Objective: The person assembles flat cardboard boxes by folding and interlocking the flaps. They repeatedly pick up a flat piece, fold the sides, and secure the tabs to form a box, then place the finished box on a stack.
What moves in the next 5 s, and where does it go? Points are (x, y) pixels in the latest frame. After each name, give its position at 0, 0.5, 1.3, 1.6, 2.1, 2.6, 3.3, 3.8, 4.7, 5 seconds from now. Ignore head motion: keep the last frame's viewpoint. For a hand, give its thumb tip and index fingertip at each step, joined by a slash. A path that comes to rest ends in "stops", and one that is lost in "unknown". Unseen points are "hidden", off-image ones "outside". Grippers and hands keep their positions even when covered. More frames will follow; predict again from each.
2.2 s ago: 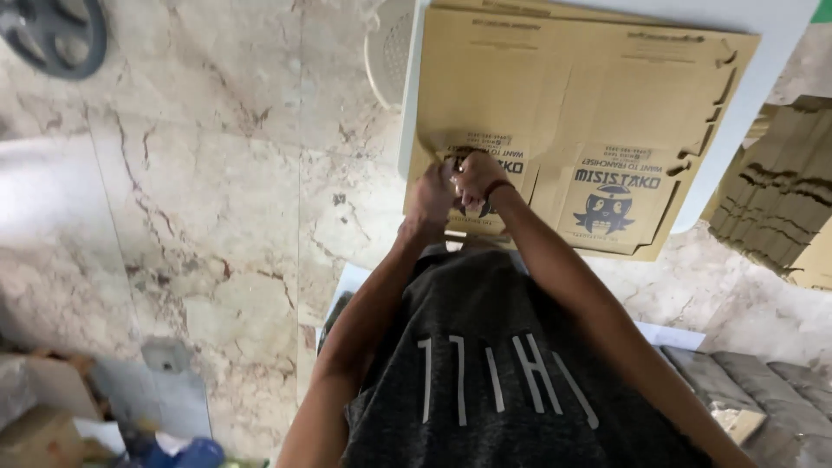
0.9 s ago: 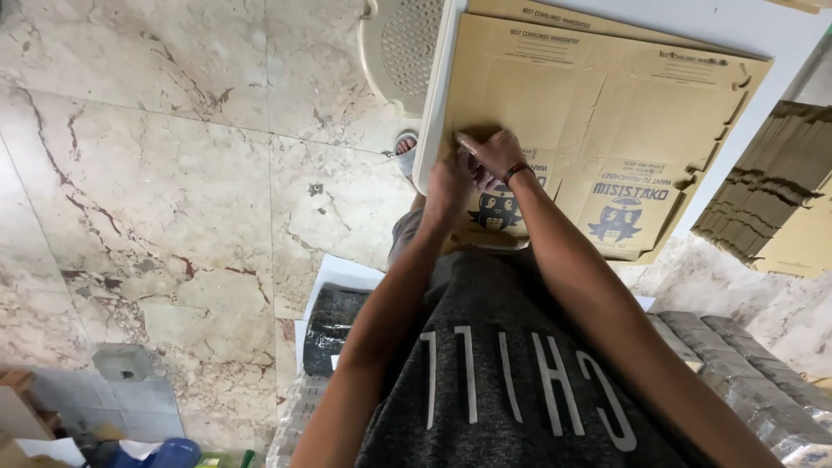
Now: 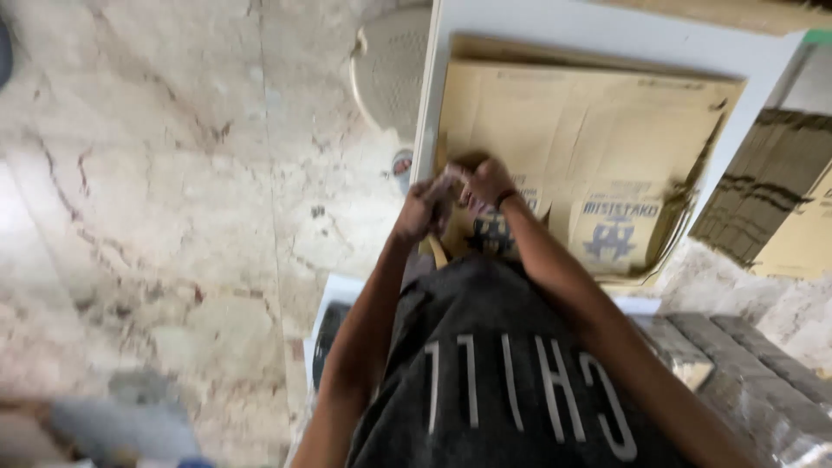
die-cut printed cardboard sheet: (578, 169) (577, 171) (571, 185) (561, 177) (559, 179) (569, 183) (567, 170) (558, 167) (569, 170) (571, 169)
left hand: (446, 173)/(451, 206) (448, 169)/(460, 183) (469, 178)/(466, 189) (459, 218)/(459, 216) (470, 269)/(478, 270) (430, 267)/(418, 252) (511, 200)/(557, 163) (510, 202)/(558, 163) (522, 166)/(547, 104) (529, 169)/(553, 111)
right hand: (444, 164)/(455, 203) (445, 185)/(461, 201) (436, 153)/(450, 161) (476, 165)/(478, 176) (572, 225)/(576, 240) (551, 242)/(567, 259) (557, 225)/(532, 224) (544, 208)/(532, 218) (549, 204)/(540, 229) (566, 200)/(548, 215)

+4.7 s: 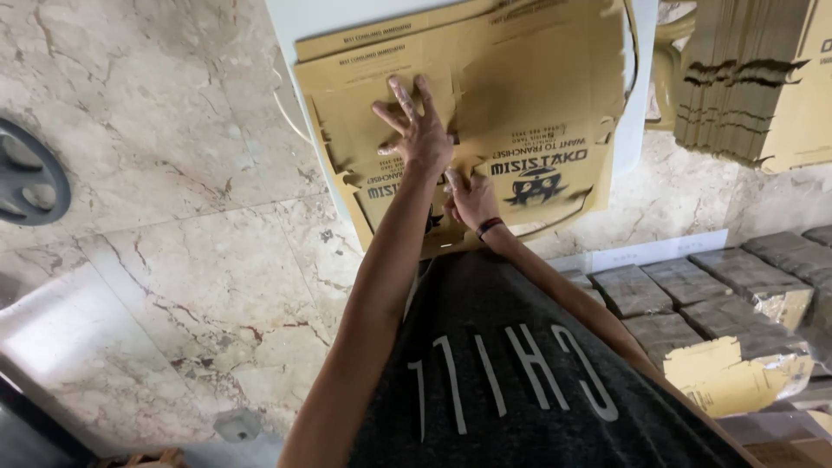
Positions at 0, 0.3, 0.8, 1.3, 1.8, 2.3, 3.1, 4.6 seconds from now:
die-cut printed cardboard sheet: (462, 130) (462, 128) (464, 129) (463, 130) (458, 136) (464, 135) (462, 137) (468, 147)
left hand: (423, 142)/(418, 74) (426, 143)/(423, 79) (440, 156)/(421, 95) (426, 153)/(422, 93) (446, 169)/(436, 158) (491, 149)/(465, 151) (473, 148)/(493, 162) (475, 152)/(487, 162)
right hand: (449, 171)/(448, 198) (465, 161)/(453, 182) (465, 160)/(452, 186) (476, 160)/(462, 191) (458, 190)/(474, 194) (491, 149)/(503, 174) (491, 146)/(497, 167) (450, 135)/(471, 137)

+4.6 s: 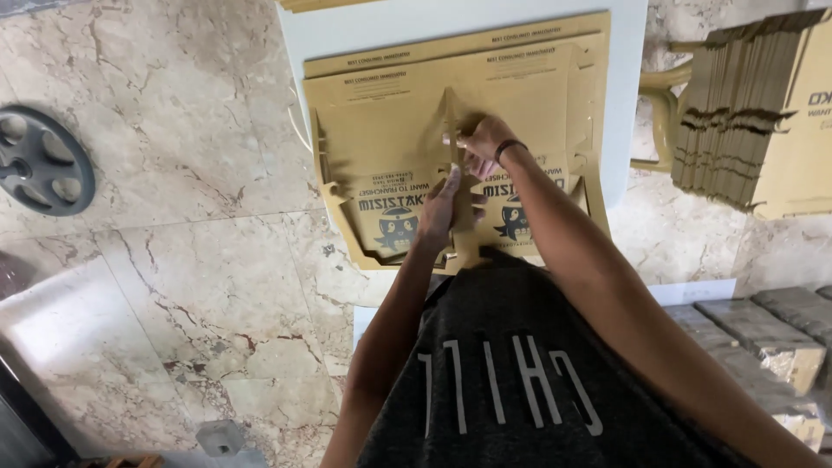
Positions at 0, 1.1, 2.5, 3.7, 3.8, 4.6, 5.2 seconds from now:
die-cut printed cardboard sheet: (455, 162) (444, 195) (437, 195) (450, 155) (447, 148) stops
left hand: (457, 166)/(471, 177) (355, 154)/(360, 128) (336, 284)/(318, 285) (579, 226)/(558, 170) (579, 221)/(558, 163) (542, 225)/(558, 167) (534, 225)/(559, 178)
right hand: (439, 150)/(462, 154) (450, 280)/(452, 282) (559, 247)/(561, 245) (568, 240)/(574, 231) (566, 237)/(571, 230) (558, 231)/(568, 227) (572, 248)/(577, 239)

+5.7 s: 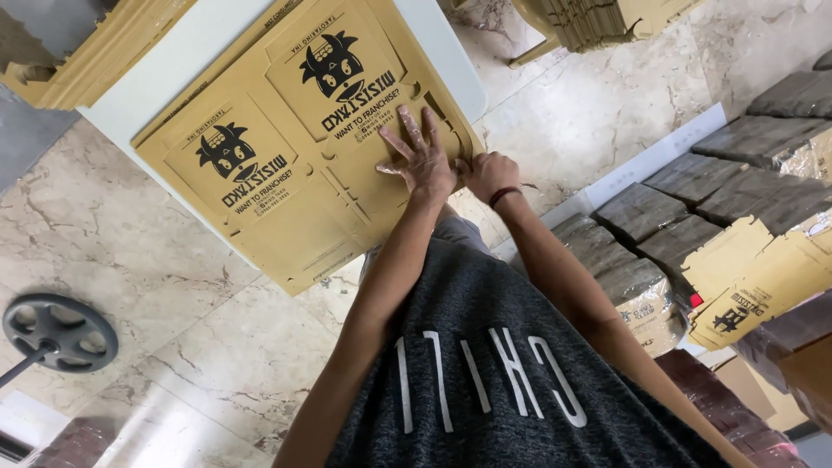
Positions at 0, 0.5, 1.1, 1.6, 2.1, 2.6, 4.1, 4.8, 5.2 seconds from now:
die-cut printed cardboard sheet: (312, 143) (310, 139) (317, 147) (315, 161) (318, 161) (326, 159) (332, 147) (323, 140) (328, 141)
left hand: (449, 170)/(422, 112) (445, 176)/(424, 110) (380, 203)/(424, 188) (378, 201)/(424, 187) (381, 200)/(422, 176) (386, 197)/(426, 165) (378, 184)/(414, 157) (451, 195)/(450, 149) (479, 208)/(459, 149)
right hand: (455, 170)/(480, 176) (458, 165)/(467, 188) (411, 209)/(411, 223) (401, 211)/(412, 235) (375, 234)/(378, 248) (388, 224)/(386, 238) (404, 203)/(406, 216) (480, 131)/(483, 129) (470, 140)/(474, 134)

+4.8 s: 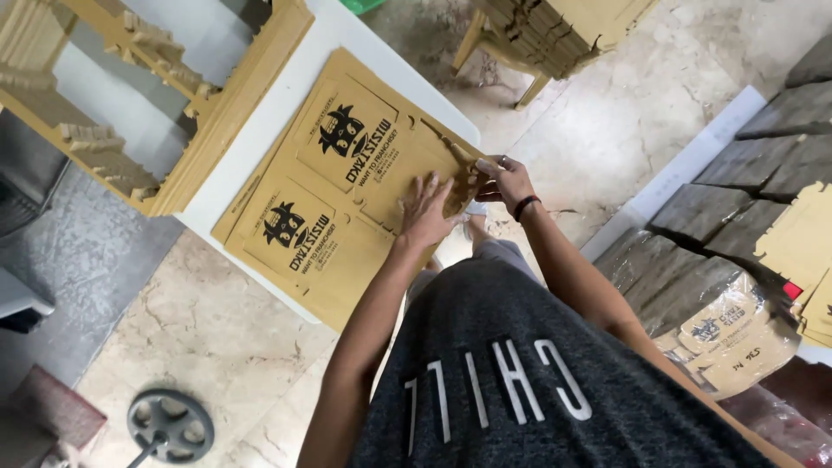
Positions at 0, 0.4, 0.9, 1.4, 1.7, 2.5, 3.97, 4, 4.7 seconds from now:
die-cut printed cardboard sheet: (351, 202) (350, 200) (349, 205) (340, 209) (335, 208) (332, 213) (342, 199) stops
flat printed cardboard box blank: hidden hidden hidden (407, 162) (406, 159) (442, 132) outside outside outside
left hand: (462, 221)/(454, 183) (485, 224)/(460, 181) (434, 150)/(425, 157) (382, 170)/(393, 178) (375, 178)/(386, 183) (392, 157)/(405, 170) (493, 199)/(473, 209) (492, 201)/(472, 210) (380, 319)/(386, 343)
right hand: (477, 163)/(481, 162) (465, 170)/(470, 166) (441, 211)/(440, 195) (488, 177)/(494, 172) (476, 173)/(491, 173) (518, 147)/(524, 155) outside outside (610, 50)/(594, 57)

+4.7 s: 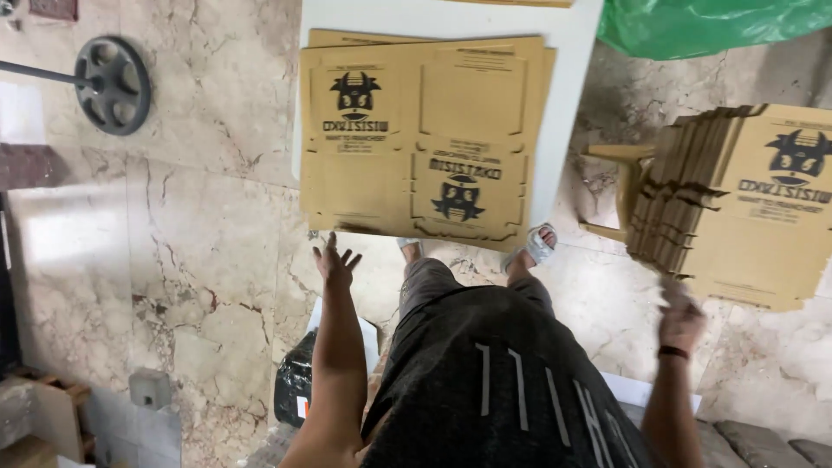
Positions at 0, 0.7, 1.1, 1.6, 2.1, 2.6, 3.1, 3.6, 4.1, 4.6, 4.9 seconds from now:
die-cut printed cardboard sheet: (416, 140) (393, 148) (390, 148) (391, 149) (389, 145) (389, 146) (384, 151) (383, 157) (389, 160) (381, 146) (374, 139)
left hand: (334, 232)/(317, 248) (301, 217)/(293, 203) (386, 205)/(357, 149) (378, 204)/(370, 153) (366, 210)/(382, 162) (355, 196)/(384, 163) (329, 174)/(371, 160) (327, 178)/(364, 158) (334, 178)/(364, 158) (317, 168)/(363, 156) (334, 174)/(348, 150)
right hand: (678, 288)/(665, 278) (390, 224)/(387, 222) (379, 222)/(379, 228) (382, 214)/(385, 223) (376, 216)/(378, 221) (371, 220)/(374, 223) (328, 214)/(334, 224) (310, 215)/(307, 221) (312, 226)/(311, 237) (311, 211)/(305, 216) (287, 192)/(282, 197)

